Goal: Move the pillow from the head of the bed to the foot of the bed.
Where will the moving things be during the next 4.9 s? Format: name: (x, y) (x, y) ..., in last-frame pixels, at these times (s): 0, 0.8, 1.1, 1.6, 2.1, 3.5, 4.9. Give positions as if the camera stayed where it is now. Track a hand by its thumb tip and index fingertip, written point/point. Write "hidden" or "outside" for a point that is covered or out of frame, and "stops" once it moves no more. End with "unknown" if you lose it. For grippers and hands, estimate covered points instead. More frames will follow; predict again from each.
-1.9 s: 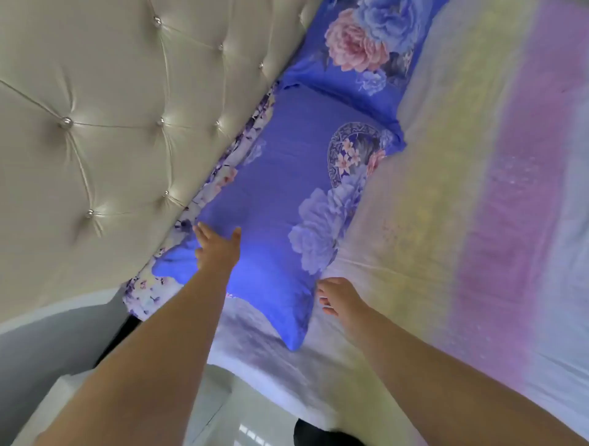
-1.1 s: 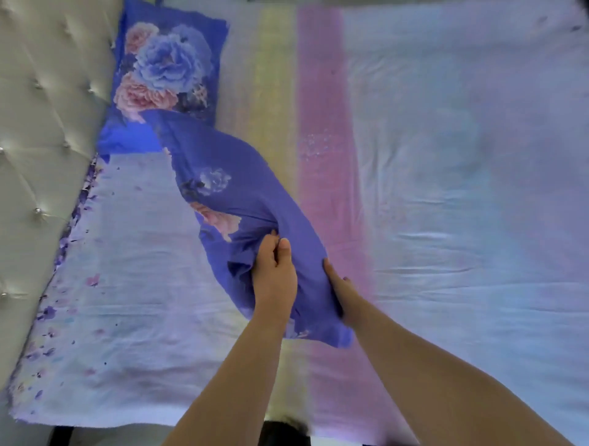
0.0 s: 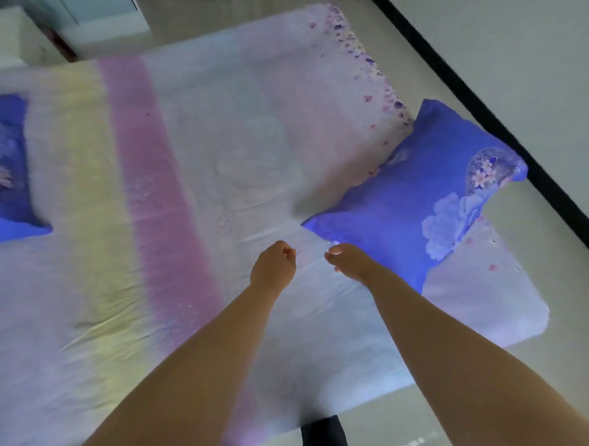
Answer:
blue floral pillow: (13, 170) (13, 170) (13, 170) (13, 170) outside outside (297, 125)
left hand: (289, 249)/(289, 254) outside (14, 333)/outside (35, 334)/(7, 317) (37, 333)/(7, 318) (1, 366)/(3, 388) (256, 201)/(240, 172)
right hand: (319, 255)/(325, 259) outside outside outside/(15, 231) outside (101, 398)/(112, 391) (314, 183)/(340, 175)

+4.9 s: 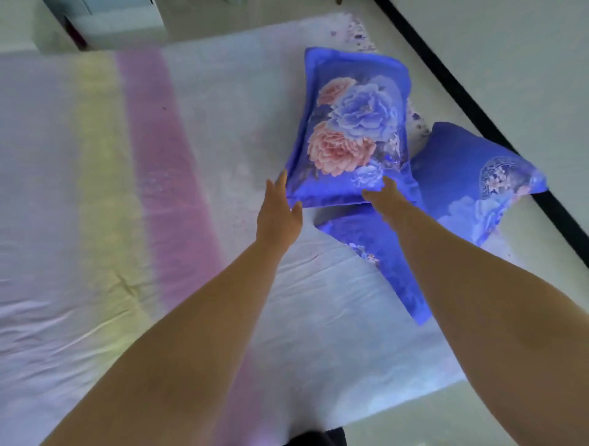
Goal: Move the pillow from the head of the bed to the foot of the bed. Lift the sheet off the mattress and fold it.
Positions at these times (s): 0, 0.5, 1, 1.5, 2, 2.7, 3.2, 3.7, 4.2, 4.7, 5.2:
pastel striped sheet with floral edges: (221, 202) (221, 202) (221, 202) (221, 202) outside outside outside outside (47, 353) (241, 202) (241, 202)
left hand: (296, 203)/(281, 173) (124, 401)/(134, 392) outside outside outside outside outside outside outside (206, 400)/(208, 388) (380, 420)/(374, 412)
right hand: (354, 188)/(377, 181) (112, 407)/(126, 390) outside outside outside outside outside outside (64, 397)/(76, 387) (253, 368)/(253, 351) (417, 399)/(413, 398)

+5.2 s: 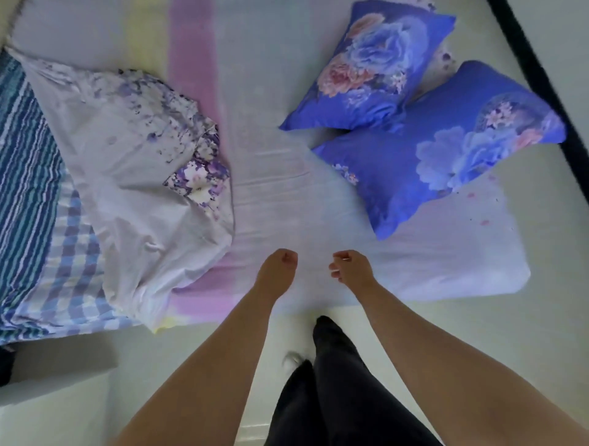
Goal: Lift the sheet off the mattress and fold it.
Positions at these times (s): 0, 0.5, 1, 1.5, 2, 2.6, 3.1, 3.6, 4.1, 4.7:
pastel striped sheet with floral edges: (262, 138) (262, 138) (262, 138) (447, 219) (462, 220) (456, 168) (453, 120) (407, 127) (427, 138) (444, 114)
left hand: (295, 257)/(296, 258) (478, 255)/(471, 259) (519, 264)/(512, 265) (526, 262)/(509, 239) (547, 270)/(526, 257) (555, 223)/(548, 228) (526, 155)/(529, 149) (517, 178)/(524, 179) (544, 193)/(535, 193) (483, 153)/(470, 153)
right hand: (336, 260)/(333, 259) (533, 280)/(526, 276) (551, 274)/(529, 280) (504, 265)/(489, 264) outside (584, 217)/(578, 212) (524, 227)/(537, 230) (526, 201)/(537, 196) (551, 192)/(545, 189) (522, 165)/(521, 172)

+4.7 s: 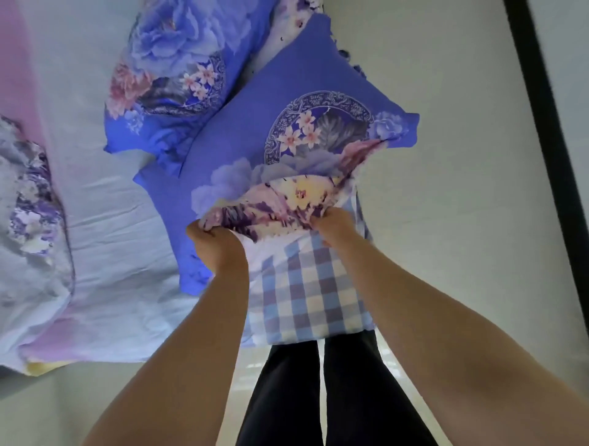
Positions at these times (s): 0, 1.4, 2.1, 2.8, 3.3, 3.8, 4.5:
pastel striped sheet with floral edges: (97, 211) (107, 6) (107, 6) (107, 6) (107, 6) outside outside
left hand: (209, 232)/(206, 225) (428, 191)/(424, 191) outside outside outside outside outside
right hand: (312, 215)/(314, 224) (531, 165)/(528, 170) outside outside outside outside outside

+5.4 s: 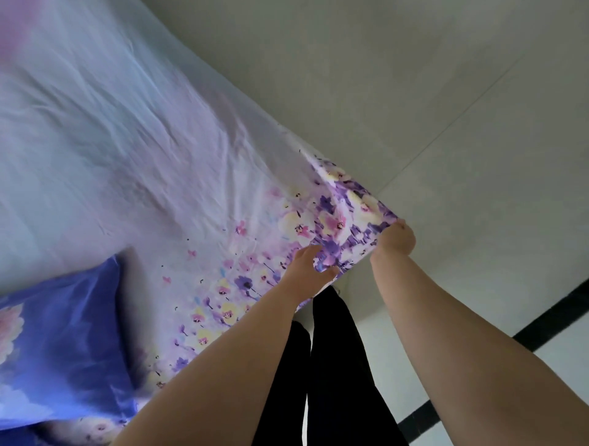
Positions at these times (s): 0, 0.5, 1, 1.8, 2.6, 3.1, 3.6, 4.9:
pastel striped sheet with floral edges: (129, 166) (43, 173) outside outside stops
left hand: (337, 269)/(321, 243) (208, 246)/(202, 214) outside (71, 119)/(92, 133) outside outside outside outside
right hand: (396, 224)/(384, 220) (241, 219)/(234, 228) (145, 226)/(140, 235) (143, 96)/(140, 101) outside outside outside outside

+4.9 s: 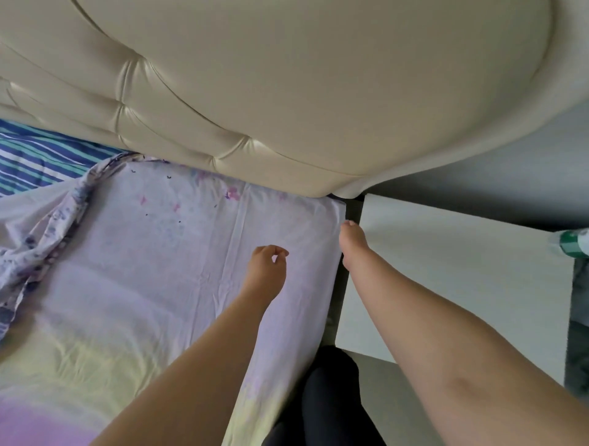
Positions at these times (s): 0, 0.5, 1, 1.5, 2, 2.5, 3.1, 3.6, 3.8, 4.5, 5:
pastel striped sheet with floral edges: (138, 294) (136, 284) (135, 282) (138, 291) (121, 312) (74, 358) outside outside outside hidden hidden
left hand: (277, 252)/(285, 253) (298, 248)/(286, 214) (306, 240)/(294, 222) (317, 238)/(321, 223) (255, 214)/(289, 220) (227, 267)/(229, 287) outside outside outside unknown
right hand: (345, 221)/(342, 224) (313, 209)/(305, 223) (304, 232)/(300, 235) (342, 225)/(326, 235) (275, 253)/(270, 240) (255, 258)/(278, 253) outside/(178, 407) outside outside outside unknown

